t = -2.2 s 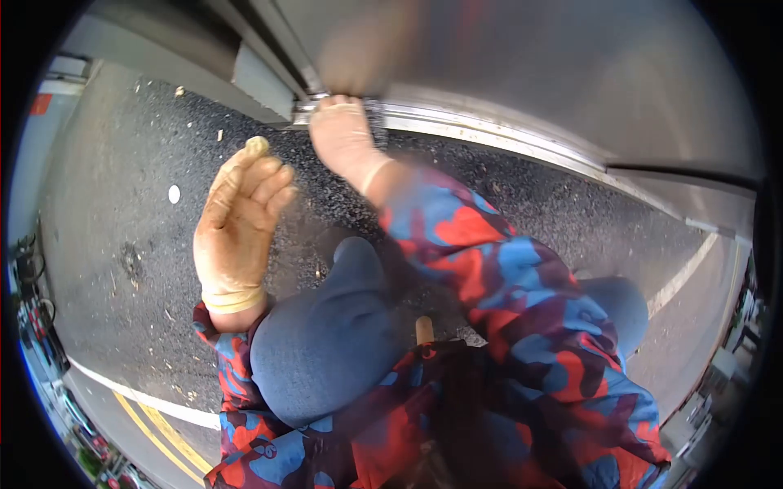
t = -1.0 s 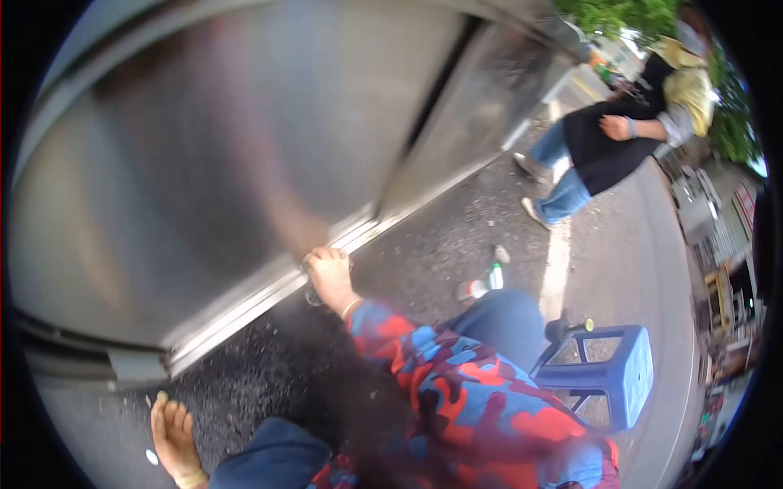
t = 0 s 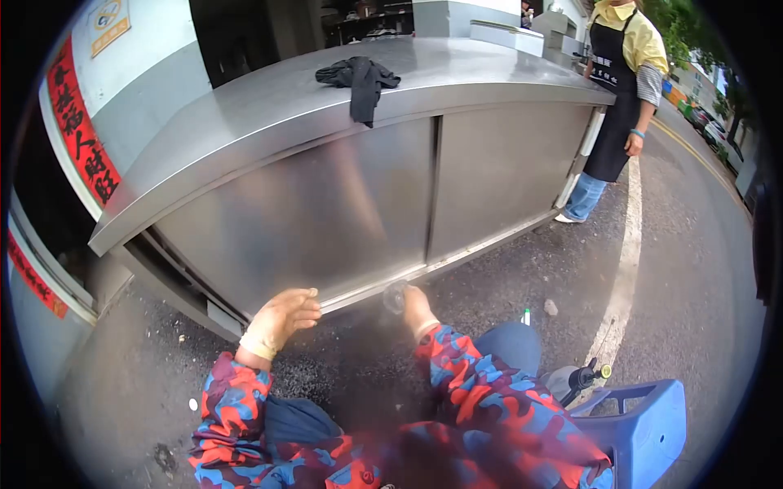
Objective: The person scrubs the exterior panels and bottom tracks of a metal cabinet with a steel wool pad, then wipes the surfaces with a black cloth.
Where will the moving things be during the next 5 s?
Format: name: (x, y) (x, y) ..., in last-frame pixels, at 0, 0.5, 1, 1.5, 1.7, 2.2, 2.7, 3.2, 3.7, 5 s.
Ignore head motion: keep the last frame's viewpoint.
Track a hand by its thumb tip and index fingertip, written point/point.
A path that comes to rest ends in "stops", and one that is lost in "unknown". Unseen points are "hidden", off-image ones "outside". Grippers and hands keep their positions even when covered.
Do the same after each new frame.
steel wool pad: (395, 297) (392, 279) (390, 281) (357, 299) (350, 290) (345, 278) (250, 187) (329, 151) (459, 118) (456, 110)
left hand: (300, 296)/(311, 293) (289, 261)/(333, 257) (295, 267)/(345, 257) (356, 290)/(347, 266) (350, 285)/(343, 265) (340, 274)/(334, 252) (251, 187)/(231, 180) (323, 159)/(312, 142) (452, 129)/(454, 112) (429, 118)/(437, 84)
right hand: (396, 287)/(393, 286) (398, 264)/(385, 257) (396, 257)/(386, 252) (362, 274)/(357, 269) (359, 274)/(356, 260) (345, 275)/(347, 252) (371, 223)/(364, 206) (406, 244)/(399, 236) (458, 215)/(454, 206) (436, 127)/(457, 100)

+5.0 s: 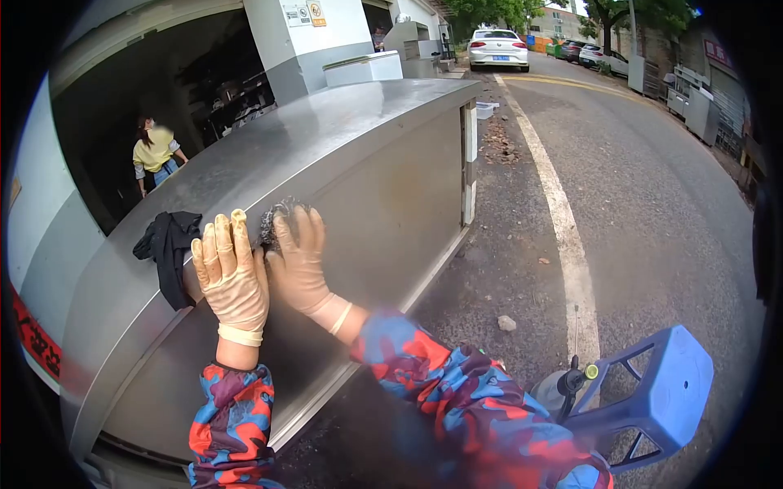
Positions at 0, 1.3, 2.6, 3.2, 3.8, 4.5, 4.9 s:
steel wool pad: (281, 221) (318, 223) (423, 135) (429, 131) (416, 140) (420, 143) (412, 150)
left hand: (254, 251)/(236, 215) (266, 240)/(245, 205) (264, 240)/(244, 207) (272, 235)/(246, 208) (267, 236)/(247, 208) stops
right hand: (271, 250)/(274, 213) (304, 241)/(305, 220) (434, 115)/(445, 114) (435, 116)/(447, 114) (422, 131)/(430, 123) (428, 127)/(432, 122) (414, 142)/(417, 134)

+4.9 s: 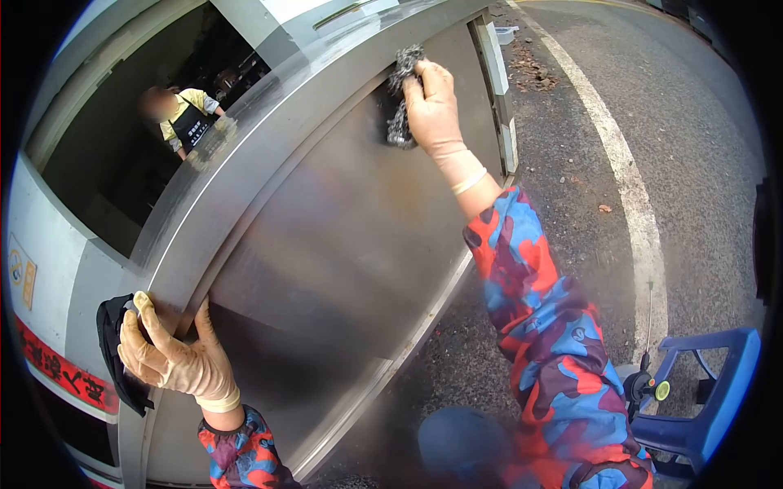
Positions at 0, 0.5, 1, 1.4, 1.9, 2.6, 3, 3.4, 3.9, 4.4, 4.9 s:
steel wool pad: (403, 93) (338, 140) (236, 173) (343, 91) (344, 115) (206, 227) (251, 171) (223, 195) (209, 237) (138, 347) (141, 384)
black cloth: (113, 345) (113, 345) (113, 345) (113, 345) (113, 345) (113, 345) (113, 345) (106, 372) (100, 407) stops
left hand: (196, 299)/(138, 295) (206, 294)/(142, 291) (205, 294)/(144, 291) (208, 295)/(144, 286) (196, 359)/(147, 351) (185, 407)/(155, 401) (143, 388)/(119, 374) (89, 398)/(82, 392) (94, 427)/(78, 418) (97, 422)/(84, 411) (98, 422)/(86, 408)
right hand: (402, 80)/(405, 67) (319, 163)/(327, 132) (221, 245)/(207, 211) (315, 91)/(335, 56) (323, 110)/(351, 75) (193, 279)/(182, 238) (221, 190)/(229, 142) (198, 212)/(205, 161) (187, 257)/(193, 198) (154, 393)/(133, 369) (158, 421)/(141, 412)

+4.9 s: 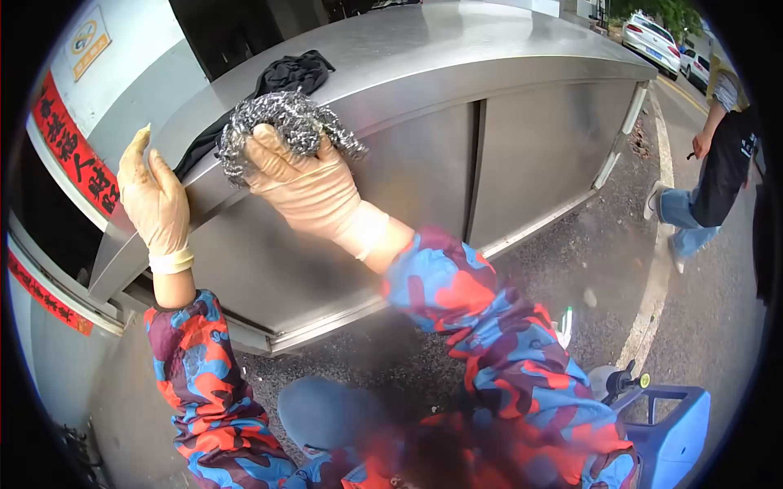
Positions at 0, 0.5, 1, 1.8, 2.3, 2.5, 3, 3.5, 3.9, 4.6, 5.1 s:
steel wool pad: (284, 128) (501, 101) (465, 108) (513, 102) (513, 106) (572, 104) (572, 86) (578, 88) (539, 95) (559, 93) (513, 101)
left hand: (150, 153)/(146, 127) (147, 153)/(138, 132) (153, 148)/(143, 127) (394, 117)/(401, 52) (410, 97)/(413, 36) (408, 95)/(412, 36) (402, 95)/(406, 37) stops
right hand: (262, 182)/(245, 161) (480, 94)/(520, 83) (424, 112)/(471, 89) (492, 90)/(503, 93) (490, 106)/(508, 93) (580, 86)/(590, 89) (578, 78)/(594, 77) (578, 78)/(591, 73) (516, 94)/(543, 81) (540, 87)/(549, 88) (489, 122)/(499, 106)

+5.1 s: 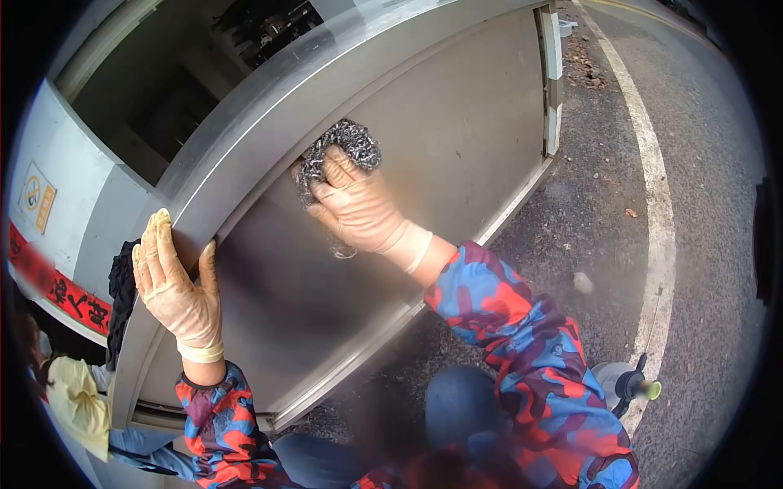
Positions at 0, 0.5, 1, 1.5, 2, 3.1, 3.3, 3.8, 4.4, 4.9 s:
steel wool pad: (339, 152) (443, 90) (409, 98) (413, 90) (380, 118) (314, 173) (307, 203) (411, 113) (463, 177) (478, 193)
right hand: (317, 196)/(326, 168) (439, 102)/(454, 76) (386, 121)/(394, 105) (403, 98)/(404, 90) (373, 143)/(368, 139) (298, 210)/(293, 206) (306, 244)/(303, 244) (419, 90)/(430, 77) (452, 174)/(470, 162) (481, 176)/(495, 180)

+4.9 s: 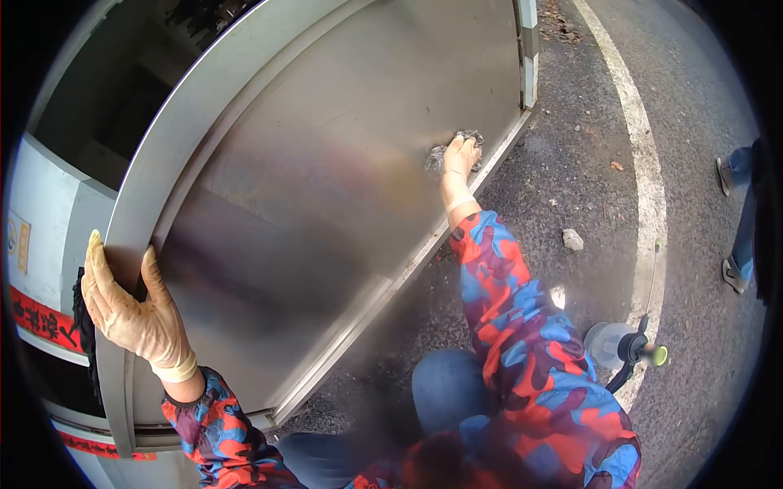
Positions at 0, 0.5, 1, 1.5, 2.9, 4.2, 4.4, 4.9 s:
steel wool pad: (453, 152) (459, 165) (457, 176) (456, 168) (465, 193) (414, 260) (412, 262) (395, 284)
left hand: (135, 246)/(92, 233) (137, 246)/(95, 233) (135, 245)/(94, 231) (124, 248)/(90, 243) (124, 256)/(83, 253) (168, 303)/(123, 304) (179, 315)/(136, 316) (193, 340)/(152, 341)
right hand: (455, 133)/(470, 136) (460, 144)/(476, 153) (444, 168)/(459, 158) (443, 162)/(457, 155) (453, 195)/(467, 180) (409, 275)/(411, 262) (411, 276)/(410, 260) (398, 297)/(395, 282)

